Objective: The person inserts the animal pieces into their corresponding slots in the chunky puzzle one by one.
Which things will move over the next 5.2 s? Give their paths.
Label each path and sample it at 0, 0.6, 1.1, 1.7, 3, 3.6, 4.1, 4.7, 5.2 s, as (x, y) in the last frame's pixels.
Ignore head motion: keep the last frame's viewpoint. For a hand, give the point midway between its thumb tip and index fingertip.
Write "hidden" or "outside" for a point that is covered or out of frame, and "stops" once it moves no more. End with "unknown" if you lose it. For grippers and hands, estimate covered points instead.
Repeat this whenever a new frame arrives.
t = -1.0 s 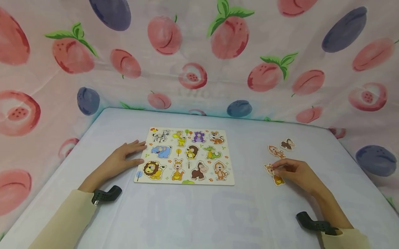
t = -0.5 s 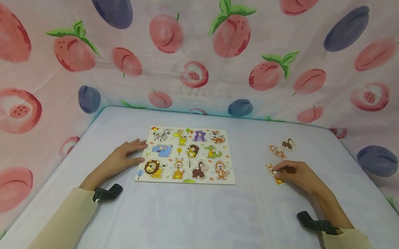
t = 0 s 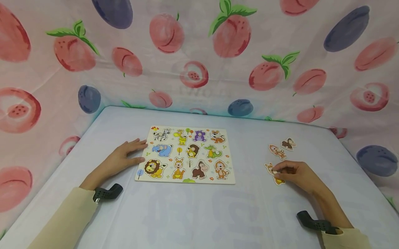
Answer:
orange kangaroo puzzle piece: (276, 174) (276, 173) (275, 173) (273, 171) (253, 163) (238, 158) (227, 155) (210, 155) (197, 156)
right hand: (275, 173) (274, 173) (274, 172) (272, 168) (252, 161) (237, 157) (226, 153) (209, 153) (196, 155)

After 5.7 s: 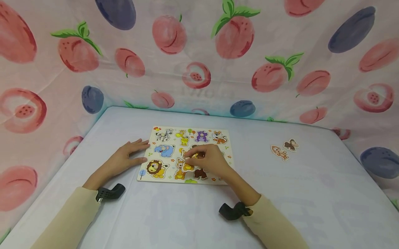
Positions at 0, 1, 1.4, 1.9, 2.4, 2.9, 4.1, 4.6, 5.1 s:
orange kangaroo puzzle piece: (188, 160) (180, 169) stops
right hand: (186, 159) (179, 165) stops

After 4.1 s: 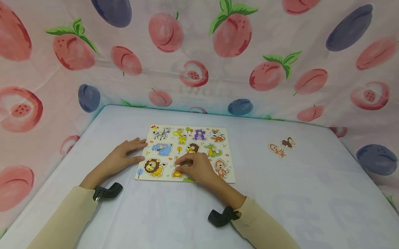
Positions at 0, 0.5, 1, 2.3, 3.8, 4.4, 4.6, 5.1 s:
right hand: (177, 167) (177, 166) (177, 166) (194, 144) (265, 130) (282, 133) (285, 135) (289, 140)

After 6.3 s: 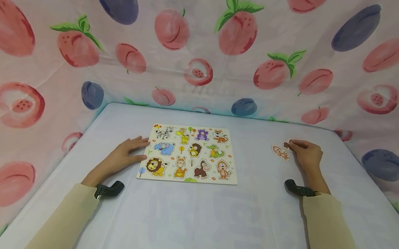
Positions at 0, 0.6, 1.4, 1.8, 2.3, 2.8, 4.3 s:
dark brown gorilla puzzle piece: (289, 145) (289, 145) (283, 140) (277, 137) (266, 134) (258, 134) (234, 142)
right hand: (293, 142) (293, 141) (286, 136) (278, 133) (268, 131) (260, 130) (234, 138)

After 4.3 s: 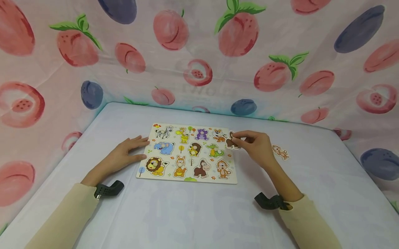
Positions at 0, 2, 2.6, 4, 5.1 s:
dark brown gorilla puzzle piece: (233, 141) (203, 165) (202, 169) stops
right hand: (234, 138) (203, 162) (202, 166) stops

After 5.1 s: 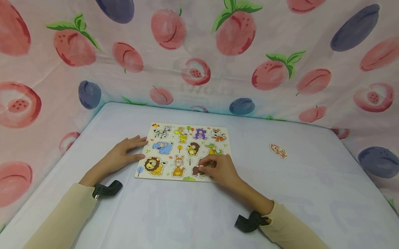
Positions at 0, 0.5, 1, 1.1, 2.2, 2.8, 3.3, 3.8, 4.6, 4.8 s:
right hand: (200, 167) (203, 161) (216, 148) (220, 146) (265, 133) (282, 139) (285, 145) (281, 149) (277, 150) (276, 150)

